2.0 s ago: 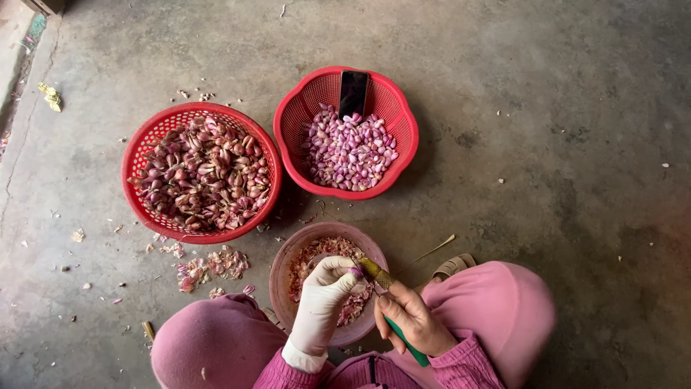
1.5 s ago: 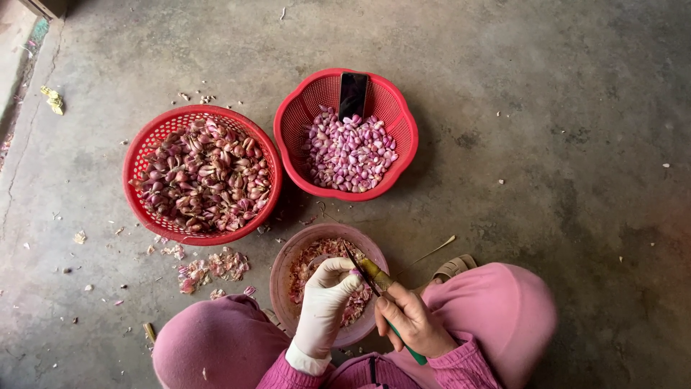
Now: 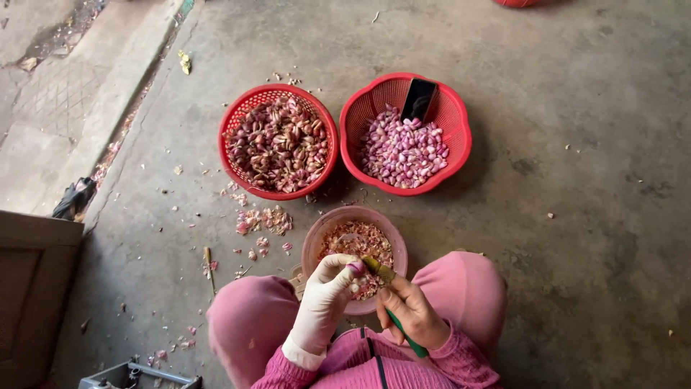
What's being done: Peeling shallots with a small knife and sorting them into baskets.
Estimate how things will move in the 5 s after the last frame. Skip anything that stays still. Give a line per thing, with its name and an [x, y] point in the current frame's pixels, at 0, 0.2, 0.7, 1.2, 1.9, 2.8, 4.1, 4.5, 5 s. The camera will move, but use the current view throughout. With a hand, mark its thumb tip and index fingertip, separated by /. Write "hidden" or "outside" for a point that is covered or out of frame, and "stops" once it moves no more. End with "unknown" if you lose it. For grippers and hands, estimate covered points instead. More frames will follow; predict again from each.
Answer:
small knife with green handle: [388, 306] [378, 302] [336, 308] [356, 297] [368, 277] [368, 285] [352, 274] [351, 278] [345, 278]
small purple shallot: [357, 267] [351, 267] [308, 275] [321, 264] [334, 250] hidden hidden hidden hidden
small purple shallot: hidden hidden hidden hidden hidden hidden [304, 256] [311, 241] [309, 250]
left hand: [350, 273]/[351, 262] [344, 271]/[346, 260] [304, 282]/[304, 272] [314, 272]/[317, 257] [336, 255]/[338, 243] [307, 146]/[312, 137] [322, 264]/[323, 252] [309, 248]/[310, 238] [316, 256]/[314, 242]
right hand: [384, 294]/[367, 264] [375, 302]/[360, 275] [333, 306]/[322, 275] [356, 294]/[348, 292] [357, 281]/[348, 251] [366, 290]/[354, 264] [342, 272]/[338, 267] [349, 279]/[348, 281] [340, 284]/[333, 277]

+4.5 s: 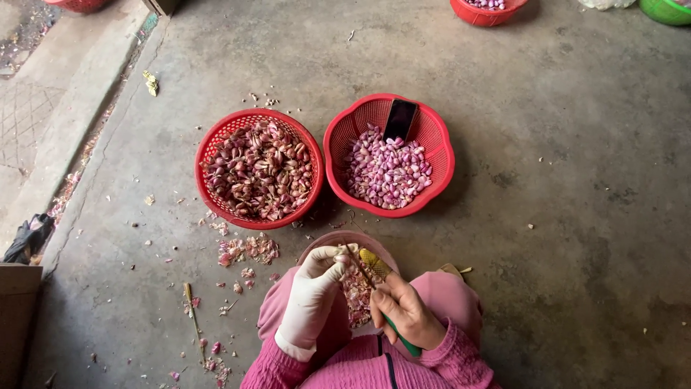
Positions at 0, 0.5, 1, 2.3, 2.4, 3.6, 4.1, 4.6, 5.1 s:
left hand: [341, 268]/[340, 257] [347, 275]/[344, 262] [348, 277]/[343, 263] [343, 276]/[343, 258] [342, 275]/[341, 253] [348, 280]/[346, 265] stops
right hand: [377, 297]/[375, 299] [369, 303]/[360, 295] [371, 304]/[370, 304] [381, 296]/[360, 281] [378, 298]/[375, 304] [379, 298]/[360, 280] [376, 300]/[369, 300] [370, 301]/[359, 272] [376, 298]/[360, 275]

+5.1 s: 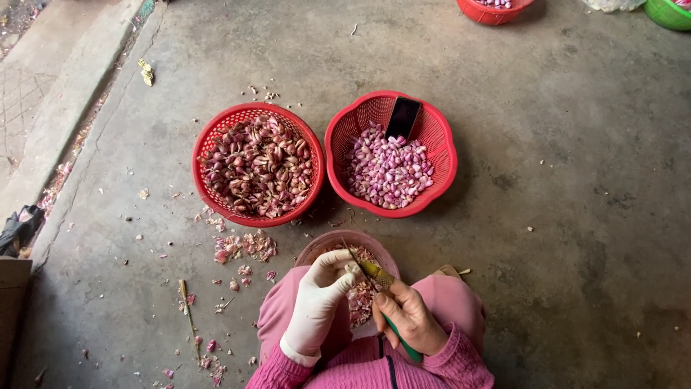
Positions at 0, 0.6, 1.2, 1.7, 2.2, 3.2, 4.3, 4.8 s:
small knife with green handle: [380, 301] [402, 301] [383, 301] [390, 292] [377, 288] [379, 296] [387, 292] [384, 302]
small purple shallot: [352, 268] [338, 264] hidden hidden hidden hidden hidden hidden
small purple shallot: hidden hidden hidden [312, 193] [344, 266] [349, 266] [363, 272] [355, 265]
left hand: [353, 279]/[350, 256] [338, 268]/[339, 259] [312, 194]/[311, 195] [314, 192]/[312, 190] [353, 273]/[361, 253] [353, 274]/[346, 258] [362, 281]/[361, 265] [348, 272]/[351, 260]
right hand: [379, 299]/[363, 276] [400, 281]/[386, 265] [388, 311]/[378, 301] [390, 292]/[390, 302] [371, 294]/[364, 279] [378, 299]/[374, 298] [385, 286]/[373, 257] [385, 296]/[374, 298]

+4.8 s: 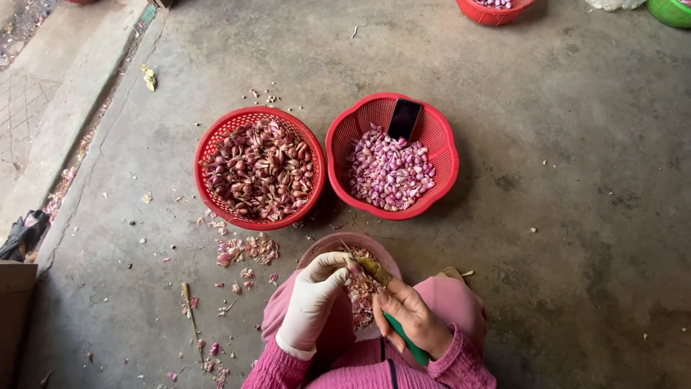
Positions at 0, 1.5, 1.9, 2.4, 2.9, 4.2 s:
right hand: [383, 297]/[372, 300] [388, 299]/[373, 284] [388, 295]/[365, 280] [386, 296]/[363, 282] [386, 299]/[363, 286] [385, 293]/[373, 293]

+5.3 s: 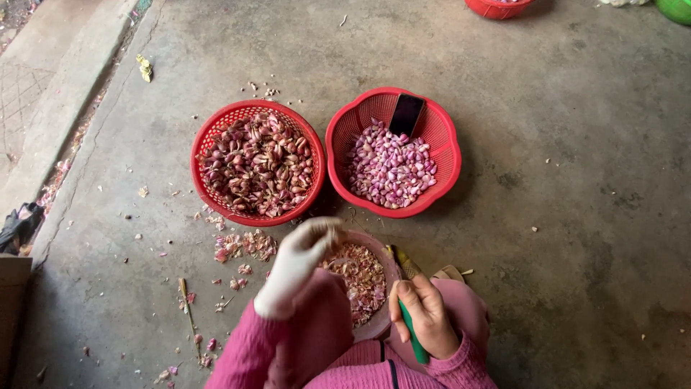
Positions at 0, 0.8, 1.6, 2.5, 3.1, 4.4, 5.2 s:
small knife with green handle: [404, 305] [393, 293] [385, 290] [375, 291] [387, 303] [376, 297] [376, 303]
small purple shallot: hidden hidden hidden [348, 284] [350, 269] stops
left hand: [336, 236]/[340, 220] [369, 189]/[387, 160] [300, 191]/[298, 188] [357, 290]/[360, 271] [351, 282]/[350, 264] [350, 277]/[348, 263] [352, 283]/[348, 265]
right hand: [403, 289]/[399, 276] [394, 292]/[388, 307] [383, 293]/[381, 295] [372, 296]/[367, 280] [381, 290]/[367, 276] [372, 304]/[366, 301] [375, 305]/[361, 281]

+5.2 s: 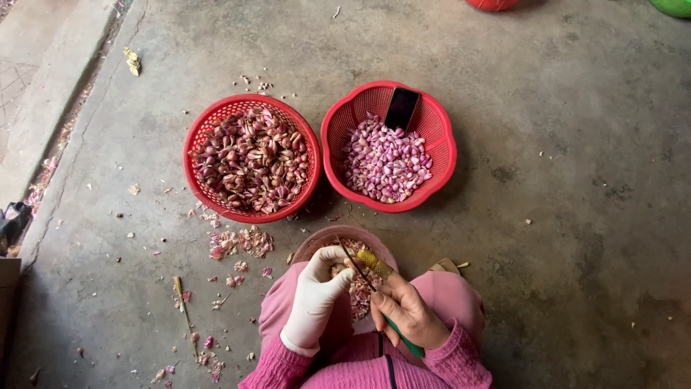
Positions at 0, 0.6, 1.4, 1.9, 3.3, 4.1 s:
left hand: [353, 275]/[349, 257] [350, 275]/[350, 263] [355, 275]/[349, 264] [351, 275]/[350, 260] [349, 273]/[352, 251] [338, 283]/[346, 258]
right hand: [376, 297]/[362, 273] [379, 300]/[377, 299] [381, 294]/[359, 271] [382, 291]/[361, 278] [382, 292]/[362, 277] [393, 288]/[372, 280]

